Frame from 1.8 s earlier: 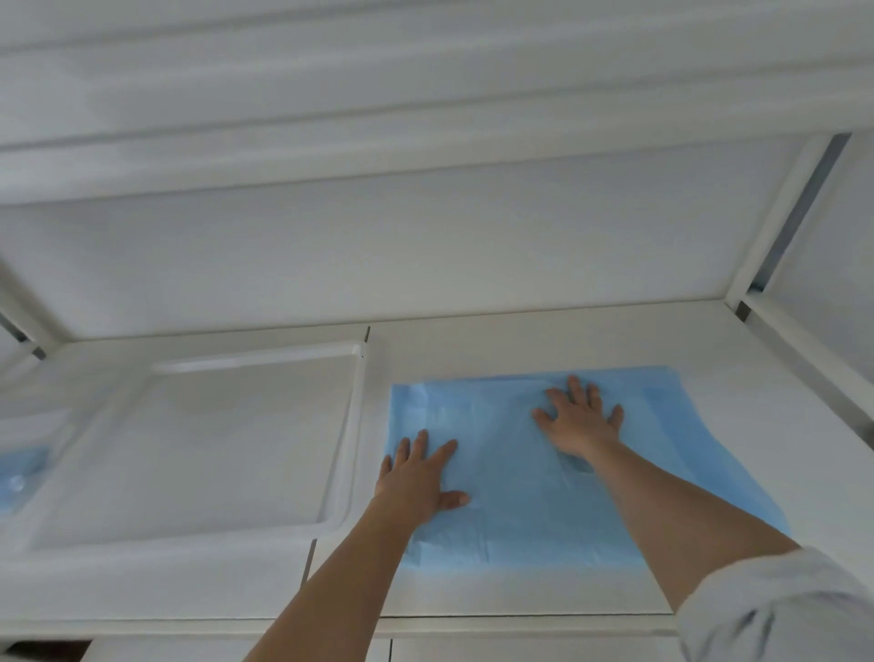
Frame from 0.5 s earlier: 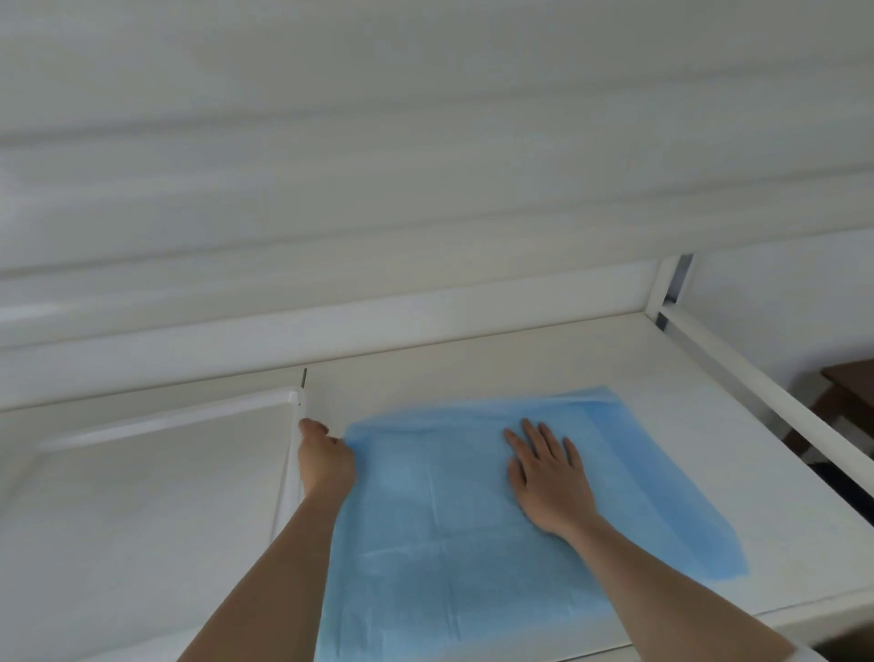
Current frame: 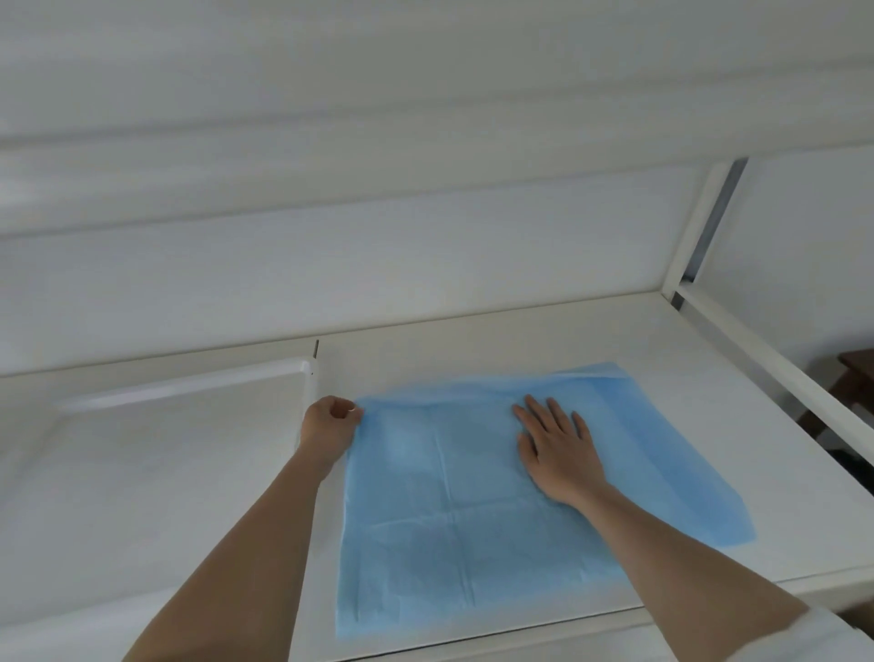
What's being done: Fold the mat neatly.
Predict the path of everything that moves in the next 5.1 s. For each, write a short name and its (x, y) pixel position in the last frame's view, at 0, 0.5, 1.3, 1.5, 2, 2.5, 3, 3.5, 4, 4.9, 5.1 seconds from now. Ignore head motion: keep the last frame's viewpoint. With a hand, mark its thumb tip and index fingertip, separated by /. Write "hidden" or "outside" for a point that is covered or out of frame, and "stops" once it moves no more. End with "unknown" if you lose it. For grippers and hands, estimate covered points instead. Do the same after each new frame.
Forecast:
light blue mat: (519, 491) (518, 496) (517, 497) (513, 495) (519, 503) (522, 513) (517, 515) (520, 496) (517, 500) (499, 453) (497, 452)
left hand: (360, 411)/(355, 412) (351, 409)/(355, 407) (380, 400)/(376, 392) (380, 387)/(391, 376) (409, 365)/(413, 326) (414, 437)/(430, 405) (401, 395)/(412, 390) (343, 380)/(359, 384) (355, 409)/(350, 443) (370, 506)/(357, 517) (361, 505)/(359, 503)
right hand: (526, 433)/(516, 402) (525, 436)/(515, 406) (523, 437)/(515, 409) (521, 423)/(526, 380) (458, 394)/(443, 383) (442, 430)/(408, 372) (448, 413)/(457, 405) (558, 391)/(551, 381) (640, 388)/(668, 365) (643, 442)/(661, 443) (645, 432)/(648, 436)

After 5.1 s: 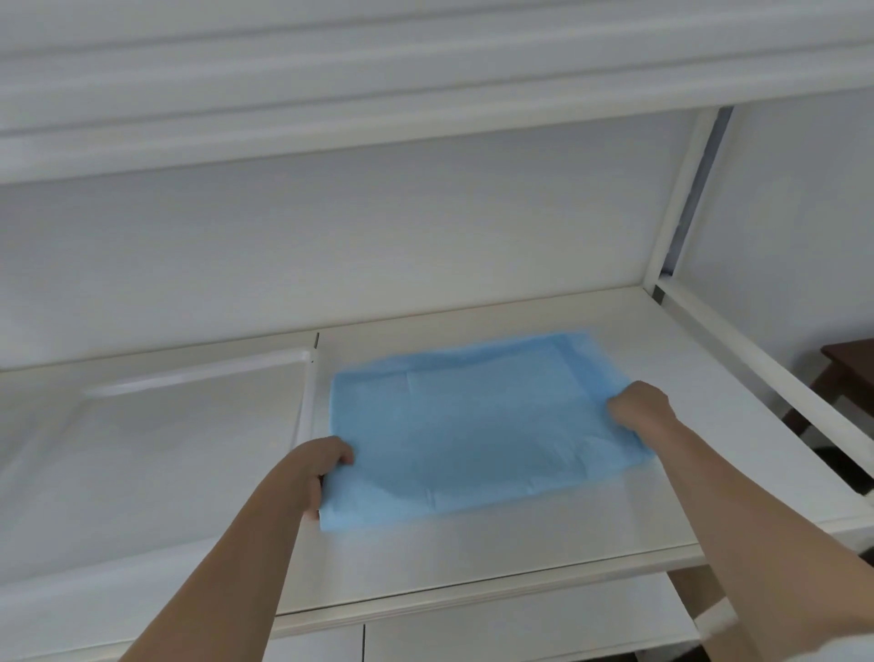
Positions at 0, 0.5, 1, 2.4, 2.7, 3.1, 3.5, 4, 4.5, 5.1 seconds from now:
light blue mat: (478, 426) (487, 445) (502, 448) (491, 448) (488, 466) (492, 470) (480, 430) (519, 409) (508, 414) (510, 428)
left hand: (353, 472)/(352, 471) (363, 467)/(352, 466) (371, 455)/(390, 453) (348, 428)/(345, 427) (350, 452)/(347, 449) (367, 478)/(331, 464) (378, 477)/(378, 470) (411, 446)/(398, 436) (361, 448)/(360, 433) (381, 465)/(366, 441)
right hand: (615, 408)/(619, 412) (616, 412)/(616, 388) (501, 404)/(513, 335) (614, 333)/(628, 322) (600, 377)/(599, 364) (564, 413)/(571, 380) (461, 431)/(462, 424) (453, 446)/(475, 465) (473, 437)/(495, 456) (430, 488)/(437, 495)

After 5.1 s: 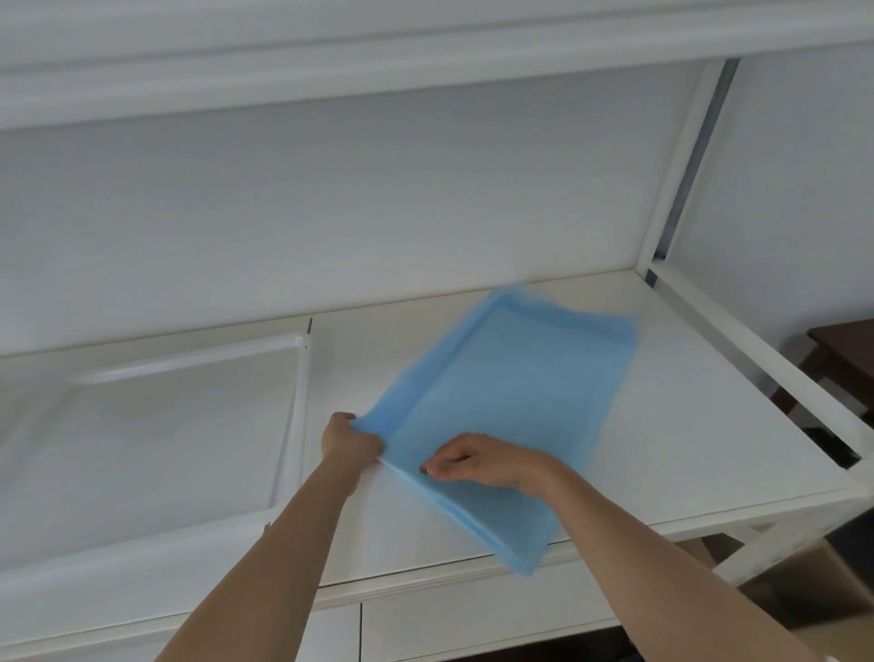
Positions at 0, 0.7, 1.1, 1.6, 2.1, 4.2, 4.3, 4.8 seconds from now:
light blue mat: (505, 410) (479, 460) (469, 467) (470, 463) (486, 459) (506, 447) (501, 446) (487, 415)
left hand: (377, 447)/(362, 424) (442, 476)/(414, 410) (441, 480)/(414, 411) (387, 448)/(354, 419) (344, 454)/(316, 435) (397, 449)/(391, 461) (398, 448)/(396, 461) (410, 439)/(406, 449)
right hand: (427, 469)/(433, 475) (517, 404)/(521, 384) (547, 379)/(540, 377) (551, 375)/(549, 359) (529, 398)/(524, 388) (589, 441)/(591, 452) (593, 430)/(591, 444) (573, 404)/(581, 424)

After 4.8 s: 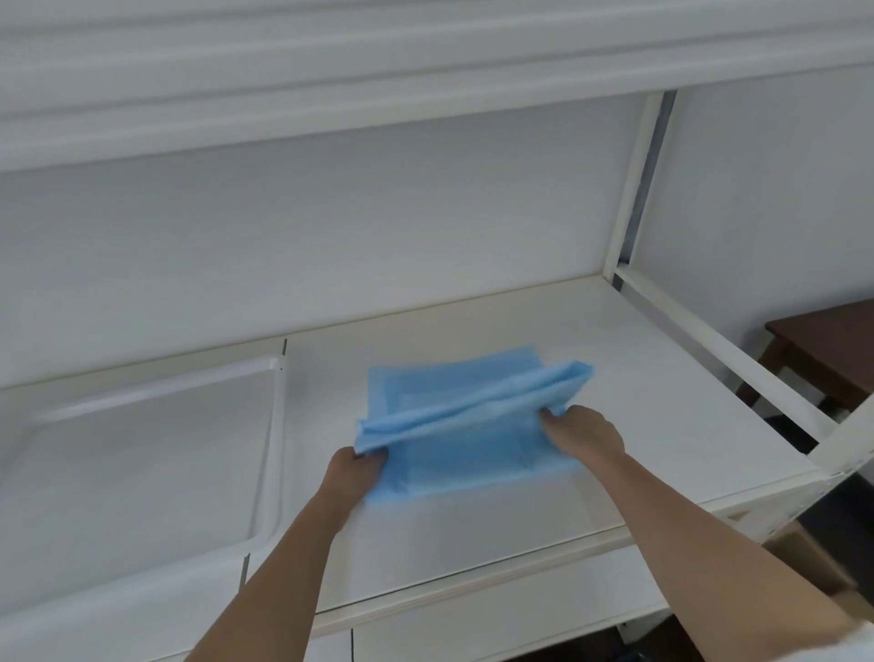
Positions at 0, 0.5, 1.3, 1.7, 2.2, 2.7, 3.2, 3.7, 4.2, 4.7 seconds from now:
light blue mat: (467, 426) (466, 422) (469, 435) (463, 434) (457, 455) (467, 454) (453, 428) (452, 427) (444, 432) (442, 440)
left hand: (392, 456)/(388, 467) (387, 451)/(387, 465) (446, 491)/(424, 432) (399, 465)/(382, 428) (378, 477)/(401, 426) (425, 517)/(432, 470) (403, 492)/(413, 463) (388, 454)/(400, 475) (376, 453)/(364, 480) (386, 456)/(364, 425)
right hand: (550, 409)/(560, 428) (567, 413)/(567, 431) (511, 404)/(508, 371) (506, 422)/(528, 393) (517, 420)/(530, 424) (552, 432)/(547, 425) (565, 440)/(509, 442) (516, 434)/(527, 449) (506, 409)/(528, 432) (508, 423)/(516, 428)

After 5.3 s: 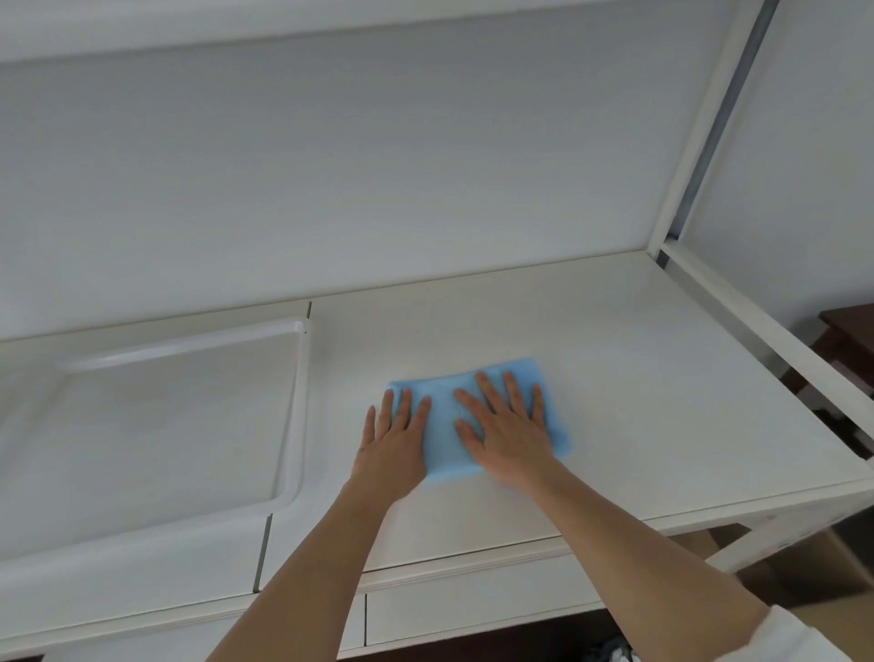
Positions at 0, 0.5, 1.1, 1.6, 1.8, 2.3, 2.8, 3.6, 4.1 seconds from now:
light blue mat: (474, 419) (474, 416) (407, 402) (425, 430) (420, 442) (425, 424) (419, 413) (442, 423) (436, 427)
left hand: (412, 439)/(421, 389) (419, 443)/(418, 391) (364, 432)/(377, 398) (351, 472)/(393, 433) (357, 470)/(393, 442) (373, 486)/(397, 446) (400, 447)/(397, 437) (403, 420)/(389, 370) (402, 428)/(391, 389)
right hand: (461, 423)/(459, 387) (459, 427)/(465, 385) (521, 432)/(487, 392) (477, 425)/(454, 402) (478, 448)/(457, 415) (480, 451)/(464, 426) (466, 405)/(495, 432) (467, 394)/(487, 366) (432, 413)/(425, 379)

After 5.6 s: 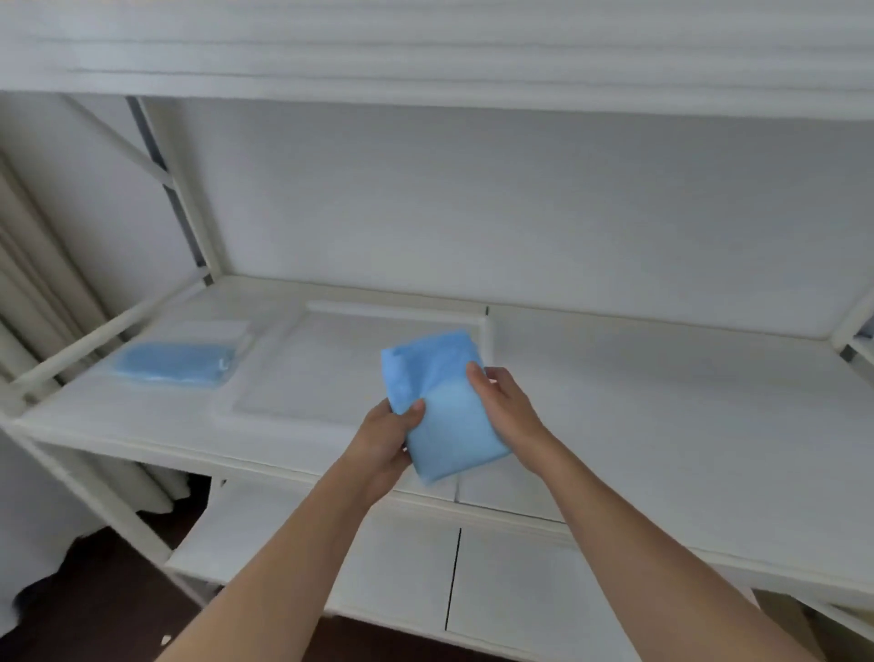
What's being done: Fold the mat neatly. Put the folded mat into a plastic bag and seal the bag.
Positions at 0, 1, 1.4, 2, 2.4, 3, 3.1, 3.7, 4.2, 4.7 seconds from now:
light blue mat: (444, 404) (141, 378) (135, 343) (174, 297) (203, 316) (212, 277) (220, 281) (238, 261) (215, 236) (291, 267)
clear plastic bag: hidden hidden hidden hidden hidden (181, 362) (183, 362) (150, 281) (176, 285) (200, 291)
blue pad in clear wrapper: (173, 362) (173, 362) (173, 362) (173, 362) (175, 360) (125, 283) stops
left hand: (427, 400)/(435, 387) (42, 333)/(100, 348) (120, 337)/(134, 344) (109, 329)/(112, 336) (133, 353)/(128, 353) (161, 373)/(127, 366) (163, 382)/(136, 376) (156, 269)/(162, 276) (197, 301)/(190, 276) (128, 268)/(97, 276)
right hand: (467, 364)/(468, 377) (142, 331)/(164, 366) (157, 305)/(170, 332) (182, 298)/(183, 313) (207, 314)/(211, 327) (220, 278)/(219, 290) (225, 282)/(229, 295) (242, 266)/(238, 274) (218, 251)/(211, 261) (294, 281)/(277, 278)

